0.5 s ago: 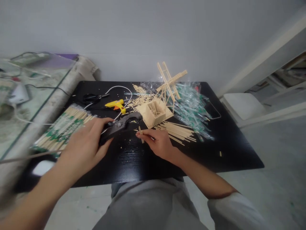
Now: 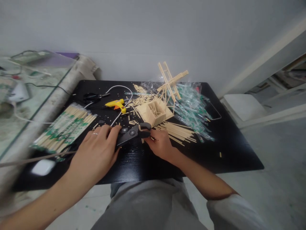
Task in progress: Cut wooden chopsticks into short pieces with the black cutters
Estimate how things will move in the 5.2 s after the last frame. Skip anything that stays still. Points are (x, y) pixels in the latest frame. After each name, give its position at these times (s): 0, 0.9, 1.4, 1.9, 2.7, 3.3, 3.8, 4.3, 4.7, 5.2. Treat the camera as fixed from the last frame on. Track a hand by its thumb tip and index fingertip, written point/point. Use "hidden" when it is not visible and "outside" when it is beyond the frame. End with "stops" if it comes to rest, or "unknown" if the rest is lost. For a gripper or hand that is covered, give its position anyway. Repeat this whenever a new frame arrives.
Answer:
black cutters: (129, 134) (128, 136) (128, 136) (129, 135) (137, 125) (138, 129) stops
wooden chopstick: (142, 135) (141, 136) (141, 136) (142, 135) (151, 138) stops
wooden chopstick: hidden hidden hidden hidden (157, 141) (155, 142) (153, 135) stops
left hand: (117, 142)/(118, 128) (114, 144)/(115, 141) (104, 144)/(112, 142) (107, 141)/(112, 139) (139, 129)/(132, 131) (139, 131)/(132, 137) stops
right hand: (141, 135)/(138, 134) (140, 135)/(141, 139) (141, 135)/(140, 138) (140, 135)/(141, 138) (158, 136)/(158, 135) (146, 130)/(146, 131) (147, 130)/(146, 133) (148, 129)/(146, 137) stops

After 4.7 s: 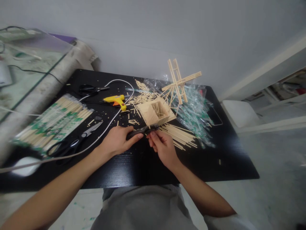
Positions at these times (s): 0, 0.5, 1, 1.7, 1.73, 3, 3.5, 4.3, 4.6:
black cutters: (138, 132) (138, 131) (138, 133) (137, 134) (138, 134) (142, 136) (140, 129) (133, 121) (134, 120)
wooden chopstick: (153, 137) (153, 136) (156, 145) (155, 148) (155, 148) (156, 161) (159, 153) (157, 163) (156, 162)
left hand: (141, 134)/(130, 139) (141, 134)/(130, 139) (140, 136)/(132, 138) (139, 138)/(132, 141) (139, 138)/(132, 141) (140, 136)/(129, 145) (137, 130)/(127, 140) (143, 136)/(143, 135) (144, 139)/(141, 136)
right hand: (151, 131)/(147, 139) (151, 131)/(147, 139) (151, 132)/(148, 141) (152, 137)/(152, 146) (153, 137)/(152, 145) (151, 147)/(149, 129) (154, 141)/(155, 123) (147, 149)/(144, 137) (145, 149)/(145, 139)

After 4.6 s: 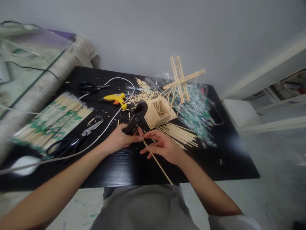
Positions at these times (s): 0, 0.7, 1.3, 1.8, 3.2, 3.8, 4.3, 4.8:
black cutters: (135, 119) (134, 121) (138, 125) (138, 126) (130, 117) (136, 124) (138, 125) (138, 126)
wooden chopstick: (158, 162) (155, 144) (157, 146) (158, 145) (154, 135) (156, 142) (159, 145) (159, 145)
left hand: (145, 139)/(141, 135) (130, 125)/(131, 120) (130, 130)/(132, 122) (130, 132)/(131, 125) (136, 124)/(131, 132) (135, 129)/(135, 128) (131, 131)/(133, 122) (129, 132)/(131, 125)
right hand: (146, 149)/(146, 139) (149, 134)/(146, 126) (150, 133)/(149, 133) (151, 132)/(148, 135) (152, 134)/(147, 124) (149, 137)/(146, 127) (152, 133)/(149, 129) (151, 133)/(149, 132)

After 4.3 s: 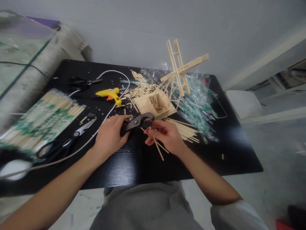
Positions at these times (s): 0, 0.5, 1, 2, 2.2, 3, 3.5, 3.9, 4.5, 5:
black cutters: (135, 122) (134, 122) (134, 122) (127, 118) (126, 116) (119, 110) (120, 111) (121, 111) (121, 112) (123, 109)
wooden chopstick: (157, 142) (157, 142) (157, 142) (153, 144) (146, 134) hidden hidden hidden hidden hidden
wooden chopstick: (156, 143) (156, 144) (156, 143) (152, 143) (144, 135) (158, 138) hidden hidden hidden hidden
pile of unwrapped chopsticks: (184, 131) (184, 131) (184, 131) (184, 131) (184, 131) (184, 131) (171, 131) (171, 129) stops
left hand: (127, 128)/(129, 118) (125, 130)/(127, 122) (126, 129)/(127, 122) (138, 130)/(136, 132) (135, 127)/(133, 130) (130, 119)/(126, 126) (132, 120)/(127, 127) (131, 119)/(127, 126) (131, 120)/(128, 126) (128, 118)/(128, 120)
right hand: (148, 131)/(145, 126) (147, 131)/(146, 130) (148, 131)/(146, 129) (140, 141)/(142, 138) (146, 141)/(146, 141) (166, 141)/(163, 143) (169, 134)/(170, 128) (169, 133)/(173, 120) (174, 136)/(174, 121) (174, 136)/(173, 121)

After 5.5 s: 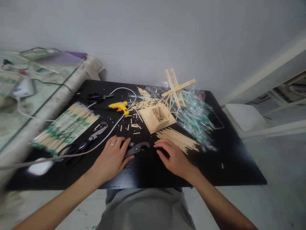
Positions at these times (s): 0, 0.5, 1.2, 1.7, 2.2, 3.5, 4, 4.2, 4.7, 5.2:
chopstick pair in green-printed wrapper: hidden hidden (67, 127) (64, 126) (87, 195) (173, 153) (178, 146) (180, 148) (169, 146) (159, 144)
black-handled scissors with silver blades: (89, 140) (89, 140) (89, 140) (89, 140) (89, 140) hidden hidden hidden (116, 165) (158, 127)
left hand: (134, 155)/(131, 140) (126, 158)/(125, 141) (81, 133)/(78, 135) (63, 127)/(58, 131) (83, 219)/(79, 200) unknown
right hand: (160, 150)/(154, 148) (150, 156)/(146, 151) (152, 158)/(148, 155) (151, 159)/(147, 158) (143, 167)/(138, 162) (165, 137)/(163, 137) (172, 133)/(167, 132) (178, 135)/(177, 136) (175, 129)/(177, 126) (166, 132)/(172, 123)

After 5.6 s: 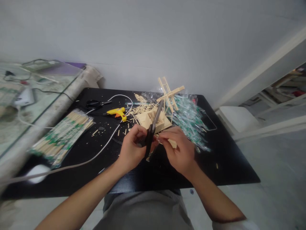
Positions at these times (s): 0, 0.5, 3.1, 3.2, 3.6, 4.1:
chopstick pair in green-printed wrapper: (153, 147) (153, 145) (161, 144) (161, 145) (159, 147) (158, 139)
black-handled scissors with silver blades: (152, 129) (146, 126) (86, 139) stops
left hand: (160, 144)/(147, 138) (152, 143)/(141, 137) (88, 168)/(80, 178) (95, 197)/(87, 205) (145, 151)/(145, 153) (156, 134)/(157, 137)
right hand: (162, 138)/(158, 139) (157, 137)/(158, 136) (160, 135)/(162, 125) (159, 135)/(162, 124) (158, 138)/(158, 134) (157, 137)/(162, 137)

